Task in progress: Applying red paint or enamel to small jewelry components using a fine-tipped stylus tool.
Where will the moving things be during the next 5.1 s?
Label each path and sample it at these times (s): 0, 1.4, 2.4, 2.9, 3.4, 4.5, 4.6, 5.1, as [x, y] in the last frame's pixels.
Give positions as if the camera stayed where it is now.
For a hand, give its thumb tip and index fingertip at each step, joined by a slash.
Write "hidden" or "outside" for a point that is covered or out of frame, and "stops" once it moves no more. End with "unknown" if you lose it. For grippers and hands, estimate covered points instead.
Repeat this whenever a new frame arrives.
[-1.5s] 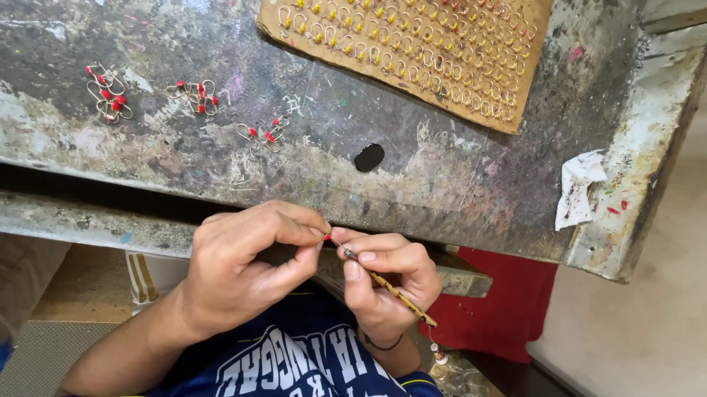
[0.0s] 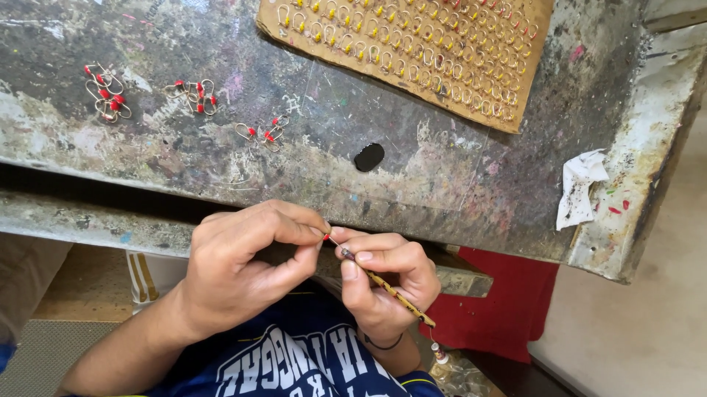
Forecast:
fine-tipped stylus with yellow handle: [386, 286] [386, 287] [383, 287] [484, 258] [443, 204] [375, 290] stops
small wire earring with red tip: [326, 236] [326, 237] [324, 237] [315, 239] [309, 241] stops
left hand: [320, 237]/[313, 244] [318, 236]/[314, 244] [316, 237]/[310, 244] [304, 234]/[304, 241] [298, 237]/[299, 245] [299, 238]/[293, 243] stops
right hand: [347, 260]/[363, 263] [349, 262]/[364, 264] [348, 261]/[362, 263] [442, 223]/[449, 220] [411, 176]/[412, 179] [334, 263]/[355, 270] [333, 263]/[354, 268] [332, 259]/[351, 266]

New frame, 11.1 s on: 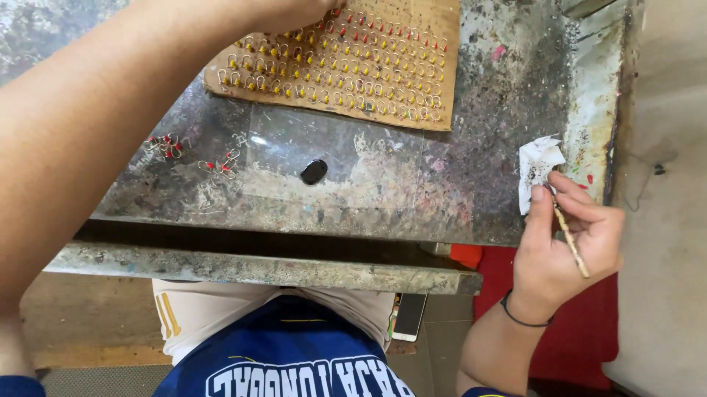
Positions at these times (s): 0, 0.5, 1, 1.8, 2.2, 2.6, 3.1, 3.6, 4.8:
fine-tipped stylus with yellow handle: [567, 232] [540, 212] [554, 274] [463, 264] [386, 207] [386, 201] [384, 201] [401, 203] [341, 288]
small wire earring with red tip: [208, 165] [208, 165] [208, 165] hidden hidden [278, 261] [283, 255] [284, 252] [286, 247]
right hand: [547, 184]/[567, 205] [529, 188]/[543, 195] [544, 253]/[526, 240] [437, 244]/[439, 236] [361, 191]/[359, 192] [361, 187]/[360, 188] [359, 186]/[358, 187] [374, 188]/[375, 188] [301, 265]/[317, 270]

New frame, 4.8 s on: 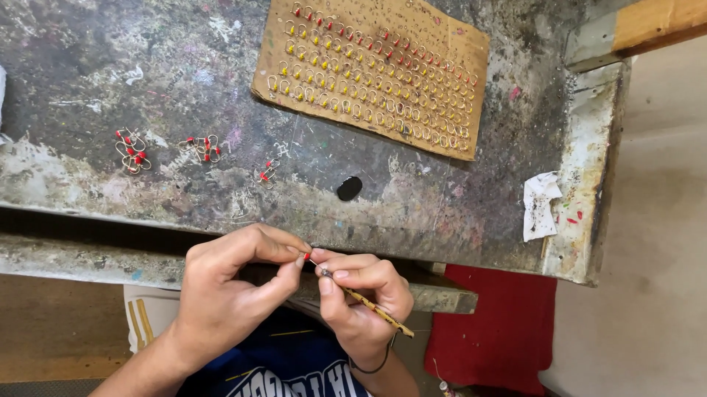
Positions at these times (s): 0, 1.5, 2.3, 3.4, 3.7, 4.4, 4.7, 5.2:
fine-tipped stylus with yellow handle: [365, 301] [362, 300] [362, 300] [417, 220] [416, 219] [399, 300] [372, 294] [369, 294]
right hand: [324, 275]/[340, 281] [322, 273]/[337, 280] [321, 273]/[336, 281] [383, 196]/[383, 198] [382, 195]/[381, 196] [359, 273]/[374, 272] [330, 272]/[350, 277] [325, 271]/[343, 278]

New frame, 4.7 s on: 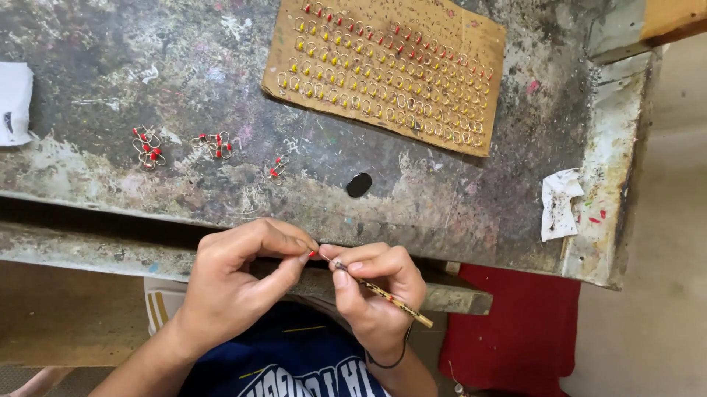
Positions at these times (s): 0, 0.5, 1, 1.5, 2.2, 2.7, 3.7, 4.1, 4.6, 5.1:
fine-tipped stylus with yellow handle: [380, 292] [376, 292] [375, 291] [375, 292] [374, 291] [374, 292] [422, 223] [438, 301] [378, 294] [375, 293]
right hand: [338, 269]/[357, 275] [332, 268]/[350, 276] [331, 267]/[350, 275] [332, 267]/[349, 274] [331, 267]/[348, 274] [331, 267]/[349, 274] [390, 194]/[388, 198] [393, 259]/[401, 259] [335, 272]/[352, 277] [331, 270]/[346, 274]

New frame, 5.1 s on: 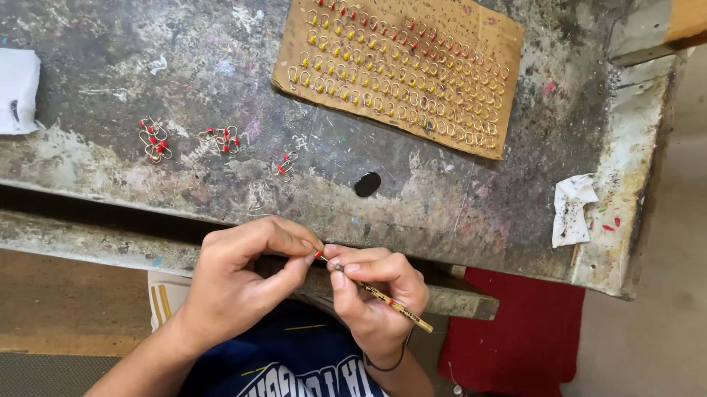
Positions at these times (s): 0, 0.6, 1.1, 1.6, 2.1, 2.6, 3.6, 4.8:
fine-tipped stylus with yellow handle: [380, 296] [379, 294] [401, 303] [428, 230] [426, 227] [442, 248] [377, 297] [379, 298]
right hand: [336, 270]/[351, 275] [336, 269]/[351, 273] [365, 274]/[380, 273] [395, 201]/[400, 204] [394, 198]/[399, 201] [406, 216]/[417, 222] [335, 272]/[354, 278] [337, 274]/[354, 280]

